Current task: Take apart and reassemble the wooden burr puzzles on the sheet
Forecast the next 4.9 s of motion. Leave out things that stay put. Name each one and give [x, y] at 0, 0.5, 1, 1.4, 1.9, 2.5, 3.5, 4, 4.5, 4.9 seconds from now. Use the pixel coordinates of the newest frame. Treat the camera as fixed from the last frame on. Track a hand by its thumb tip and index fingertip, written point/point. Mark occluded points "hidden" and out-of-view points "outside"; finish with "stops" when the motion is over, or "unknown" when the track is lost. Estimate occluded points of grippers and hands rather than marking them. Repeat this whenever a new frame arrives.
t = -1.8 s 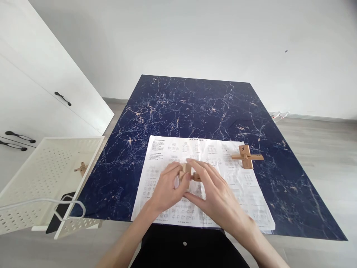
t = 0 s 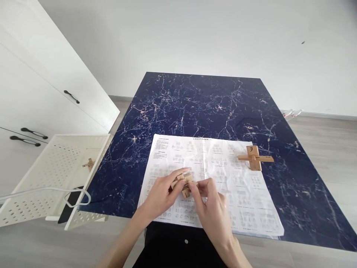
light wooden block burr puzzle: [186, 183] [183, 187] [184, 185] [183, 194] [206, 184] [240, 160] stops
left hand: [184, 180]/[188, 171] [189, 200]/[190, 170] [190, 194]/[189, 167] [188, 211]/[195, 171] [191, 211]/[190, 163] [177, 181]/[180, 173] [161, 169]/[162, 166] stops
right hand: [191, 184]/[195, 190] [192, 185]/[196, 191] [187, 191]/[189, 194] [192, 192]/[186, 185] [218, 179]/[208, 193] [206, 194]/[201, 201] [210, 189]/[205, 194] [209, 189]/[203, 195] stops

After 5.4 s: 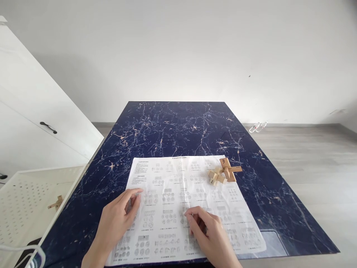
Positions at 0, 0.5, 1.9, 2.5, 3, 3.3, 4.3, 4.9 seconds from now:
brown flat-slat wooden cross puzzle: [228, 170] [228, 170] [228, 170] [228, 170] [228, 170] [221, 158] [172, 171] [173, 176]
left hand: [141, 199]/[141, 194] [140, 200]/[142, 194] [140, 200]/[141, 194] [139, 201]/[142, 196] [139, 202]/[143, 196] [159, 194]/[158, 173] [174, 189]/[173, 161] [175, 195]/[174, 162]
right hand: [187, 215]/[184, 224] [188, 215]/[184, 223] [187, 215]/[185, 223] [219, 202]/[214, 207] [233, 163]/[232, 167] [232, 155]/[228, 153] [179, 171]/[180, 165] [182, 173]/[173, 163]

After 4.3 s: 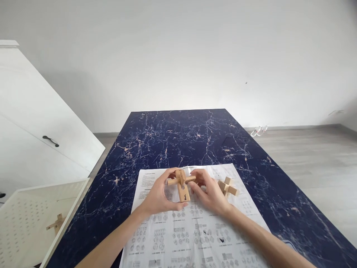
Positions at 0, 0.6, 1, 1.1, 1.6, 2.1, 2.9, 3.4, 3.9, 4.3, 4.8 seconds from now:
brown flat-slat wooden cross puzzle: [182, 184] [184, 190] [173, 178] [173, 178] [182, 186] stops
left hand: [186, 204]/[183, 173] [187, 211]/[185, 175] [178, 192]/[170, 164] [179, 191]/[170, 163] [184, 206]/[182, 174] [184, 202]/[180, 169] [186, 183]/[188, 190] [187, 184]/[186, 193] [186, 184]/[186, 193] [185, 183]/[180, 195] [185, 183]/[180, 195]
right hand: [190, 183]/[190, 176] [195, 186]/[183, 175] [190, 180]/[189, 168] [186, 188]/[188, 168] [191, 184]/[190, 187] [194, 180]/[193, 182] [191, 186]/[189, 183] [192, 185]/[187, 181] [192, 186]/[184, 174] [191, 185]/[185, 182] [191, 185]/[189, 189]

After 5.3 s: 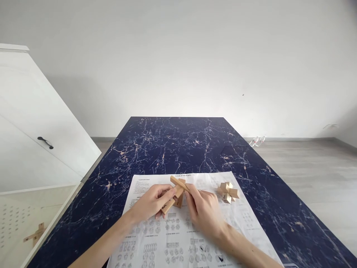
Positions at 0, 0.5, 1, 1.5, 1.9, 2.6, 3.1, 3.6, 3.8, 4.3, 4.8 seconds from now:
light wooden block burr puzzle: [228, 192] [228, 192] [228, 192] [228, 192] [228, 192] [228, 192] [228, 192] [228, 192] [237, 200] [233, 195] [177, 215]
brown flat-slat wooden cross puzzle: [176, 192] [179, 189] [180, 194] [181, 196] [177, 197] [133, 186] [142, 186] stops
left hand: [179, 189]/[173, 203] [176, 186]/[170, 200] [171, 187]/[171, 185] [189, 215]/[187, 186] [183, 206]/[184, 184] [161, 182]/[163, 178] [179, 206]/[182, 210] [179, 207]/[182, 211] [178, 207]/[182, 211] [178, 207]/[182, 212] [186, 213]/[182, 183]
right hand: [188, 193]/[183, 195] [193, 180]/[194, 187] [190, 183]/[191, 184] [190, 185]/[188, 184] [187, 191]/[181, 185] [188, 190]/[183, 190] [196, 180]/[200, 172] [207, 181]/[215, 174] [215, 189]/[224, 181] [217, 183]/[219, 183] [188, 199]/[193, 210]

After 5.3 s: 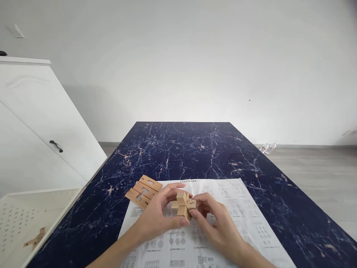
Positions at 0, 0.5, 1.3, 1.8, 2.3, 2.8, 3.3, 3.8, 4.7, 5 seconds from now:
light wooden block burr puzzle: [184, 204] [184, 207] [187, 207] [185, 204] [184, 202] [187, 205] [187, 205] [191, 204] [189, 213] [191, 214]
left hand: [191, 225]/[186, 189] [191, 225]/[189, 194] [196, 228]/[190, 192] [191, 226]/[188, 190] [192, 221]/[188, 191] [192, 225]/[192, 190] [195, 221]/[191, 192] [184, 199]/[180, 218] [199, 234]/[191, 190] [203, 239]/[195, 198]
right hand: [192, 211]/[190, 207] [194, 212]/[190, 210] [199, 202]/[203, 226] [191, 212]/[192, 220] [192, 213]/[190, 219] [192, 214]/[196, 224] [192, 211]/[193, 226] [195, 210]/[197, 226] [198, 214]/[189, 208] [201, 215]/[190, 211]

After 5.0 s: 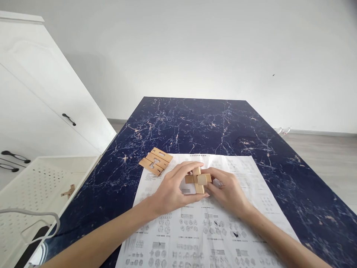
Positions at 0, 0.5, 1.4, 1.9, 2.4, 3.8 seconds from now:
light wooden block burr puzzle: [199, 179] [210, 160] [202, 169] [204, 169] [192, 164] [183, 161]
left hand: [209, 198]/[204, 166] [190, 166]/[183, 146] [194, 172]/[195, 174] [197, 177]/[194, 168] [190, 169]/[184, 165] [192, 187]/[193, 190]
right hand: [206, 181]/[197, 178] [206, 167]/[205, 166] [202, 177]/[204, 182] [206, 174]/[213, 182] [197, 178]/[193, 173] [197, 185]/[199, 191]

